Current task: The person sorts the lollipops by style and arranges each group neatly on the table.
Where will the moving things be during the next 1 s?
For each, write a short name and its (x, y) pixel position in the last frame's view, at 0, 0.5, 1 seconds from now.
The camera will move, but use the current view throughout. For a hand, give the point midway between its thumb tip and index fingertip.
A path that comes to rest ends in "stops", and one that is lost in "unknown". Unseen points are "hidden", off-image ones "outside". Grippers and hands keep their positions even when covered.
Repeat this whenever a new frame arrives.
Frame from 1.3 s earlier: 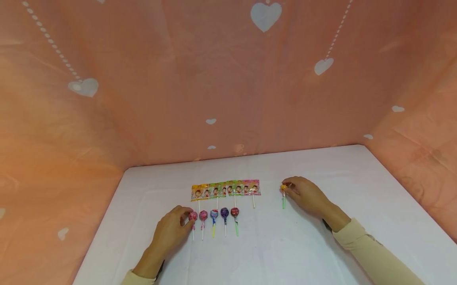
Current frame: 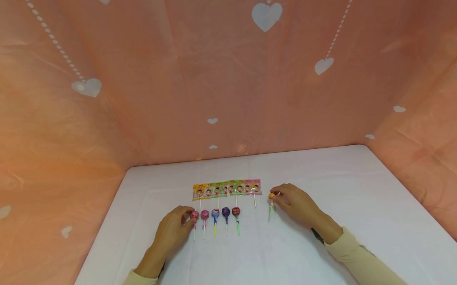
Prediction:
orange lollipop with green stick: (272, 199) (259, 205) (248, 209)
right hand: (269, 197) (257, 203) (245, 208)

